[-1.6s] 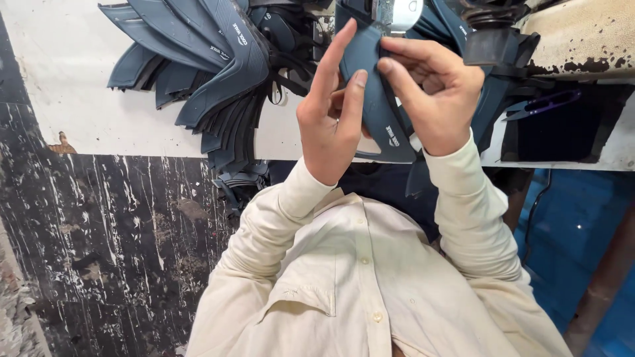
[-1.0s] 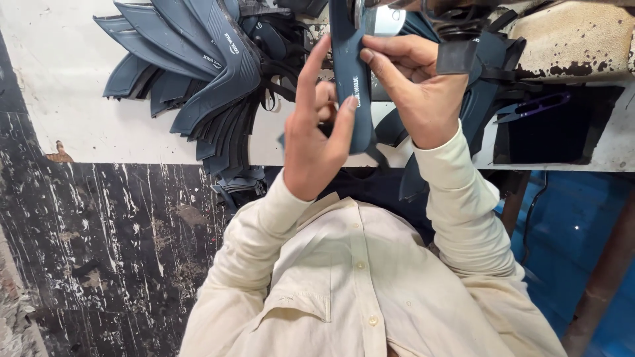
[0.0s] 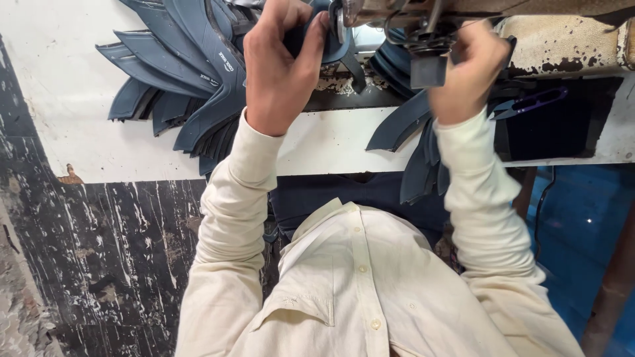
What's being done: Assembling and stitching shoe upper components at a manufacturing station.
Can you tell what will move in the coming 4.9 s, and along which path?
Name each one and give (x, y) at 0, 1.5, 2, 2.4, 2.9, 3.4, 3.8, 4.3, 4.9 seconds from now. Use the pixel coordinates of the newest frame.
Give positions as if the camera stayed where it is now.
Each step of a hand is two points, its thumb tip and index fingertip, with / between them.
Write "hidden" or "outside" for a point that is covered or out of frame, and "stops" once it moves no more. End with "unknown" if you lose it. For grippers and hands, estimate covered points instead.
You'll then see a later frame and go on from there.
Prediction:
blue-grey curved shoe upper: (332, 42) (335, 53) (325, 48) (328, 51) (327, 61) (335, 77) (333, 79) (323, 46) (328, 42)
blue-grey curved shoe upper: (407, 117) (407, 117) (407, 117) (407, 117) (407, 117) (407, 117) (407, 117) (459, 83) (361, 141)
left hand: (322, 15)/(305, 22) (323, 37)/(323, 24) (314, 28)/(310, 21) (325, 39)/(323, 16) (334, 46)/(334, 35) (330, 59)/(322, 30) (340, 128)/(305, 77) (324, 64)/(306, 13) (341, 114)/(313, 75)

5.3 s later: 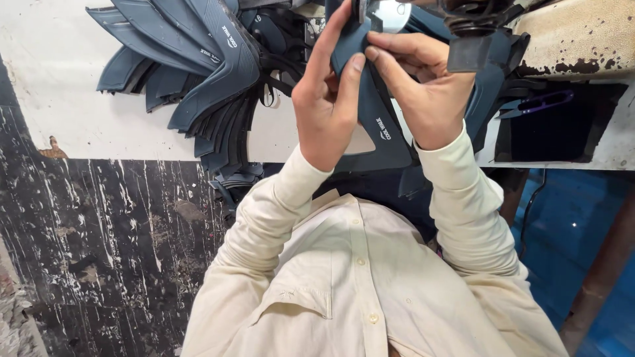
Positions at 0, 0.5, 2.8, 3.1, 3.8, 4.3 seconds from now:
blue-grey curved shoe upper: (377, 114) (357, 91) (376, 23) (358, 8) (369, 61) (367, 55)
left hand: (360, 61)/(339, 16) (352, 111)/(319, 53) (355, 15)/outside (344, 11)/outside (359, 43)/(351, 13) (360, 96)/(328, 40)

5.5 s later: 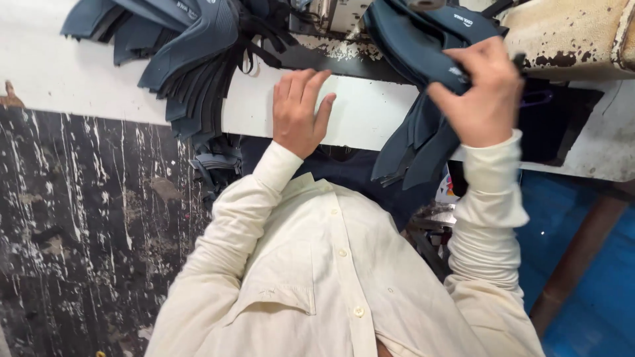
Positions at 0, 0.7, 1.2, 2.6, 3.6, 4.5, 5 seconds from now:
blue-grey curved shoe upper: hidden hidden hidden (353, 95) (310, 93) (351, 84) (358, 74)
blue-grey curved shoe upper: hidden hidden hidden (379, 136) (437, 181) (477, 86) (477, 86)
stack of blue-grey shoe uppers: (432, 104) (414, 117) (401, 117) (464, 72) stops
left hand: (325, 88)/(318, 67) (351, 117)/(352, 104) (396, 156)/(380, 108) (340, 100)/(325, 48) (287, 73)/(271, 21) (334, 50)/outside (340, 6)/outside
right hand: (447, 82)/(455, 55) (449, 47)/(462, 20) (402, 63)/(431, 11) (356, 124)/(381, 98) (426, 187)/(453, 161) (363, 25)/(366, 8) (366, 9)/outside

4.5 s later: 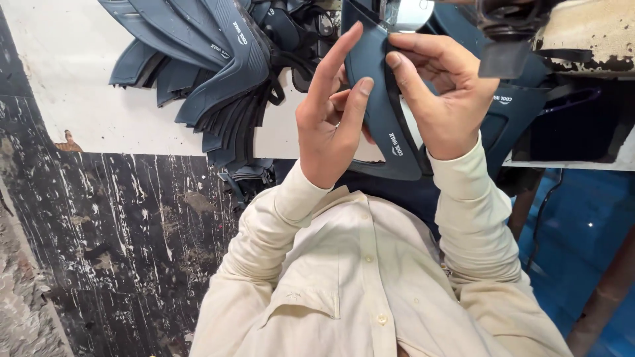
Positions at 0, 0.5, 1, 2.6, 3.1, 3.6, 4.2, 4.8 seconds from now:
blue-grey curved shoe upper: (385, 119) (392, 109) (378, 69) outside (378, 14) outside (368, 14) (379, 65)
blue-grey curved shoe upper: (511, 109) (511, 109) (511, 109) (596, 81) (543, 74) stops
left hand: (367, 88)/(351, 37) (372, 44)/outside (364, 104)/(350, 45) outside (368, 4)/outside outside (359, 10)/outside (375, 37)/outside
right hand: (396, 60)/(399, 43) (398, 43)/(397, 25) (400, 38)/(399, 19) (552, 95)/(594, 59) unknown

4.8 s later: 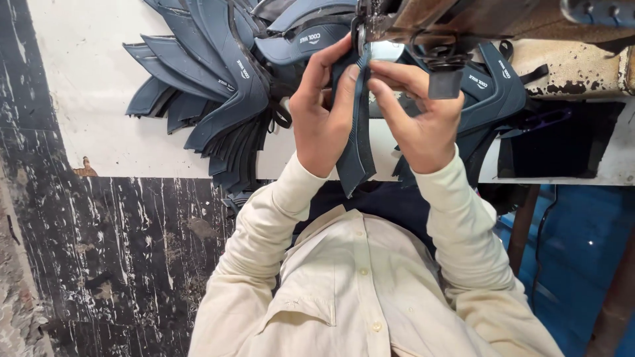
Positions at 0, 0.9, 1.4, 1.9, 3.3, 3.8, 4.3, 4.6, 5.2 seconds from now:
blue-grey curved shoe upper: (355, 94) (352, 69) (335, 31) (334, 22) hidden hidden hidden hidden hidden
blue-grey curved shoe upper: (504, 97) (479, 94) (447, 126) (361, 136) (349, 34) (358, 56) (351, 30) (345, 62) (352, 55)
left hand: (353, 72)/(348, 40) (346, 105)/(321, 52) (337, 64)/(329, 18) (349, 99)/(326, 55) (344, 39)/outside (353, 49)/(356, 20) (354, 29)/(361, 3) (349, 63)/(351, 31) (358, 47)/(358, 37)
right hand: (380, 85)/(380, 65) (471, 61)/(490, 39) (427, 134)/(454, 100) (368, 92)/(369, 68) (371, 75)/(370, 61) (474, 72)/(479, 65) unknown

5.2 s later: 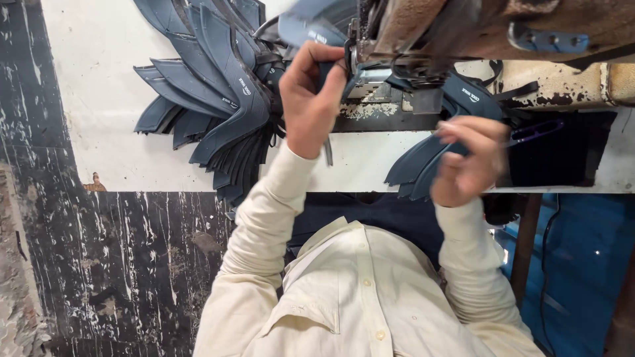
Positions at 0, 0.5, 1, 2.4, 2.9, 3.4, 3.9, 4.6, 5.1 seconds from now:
blue-grey curved shoe upper: (342, 74) (341, 102) (338, 99) (329, 52) hidden hidden hidden hidden hidden
blue-grey curved shoe upper: (474, 107) (474, 107) (474, 107) (356, 147) (351, 132) (335, 107) (338, 73) (355, 79) (346, 83)
left hand: (348, 67)/(348, 59) (335, 86)/(331, 64) (341, 143)/(316, 102) (338, 119)/(325, 81) (344, 122)/(317, 77) (329, 117)/(319, 75) (332, 64)/(320, 29) (343, 75)/(348, 54) (340, 71)/(344, 53)
right hand: (453, 157)/(454, 125) (354, 100)/(353, 87) (359, 98)/(358, 86) (362, 108)/(361, 91) (361, 96)/(358, 81) (357, 96)/(355, 81) (359, 94)/(358, 83) (580, 133)/(565, 125) unknown

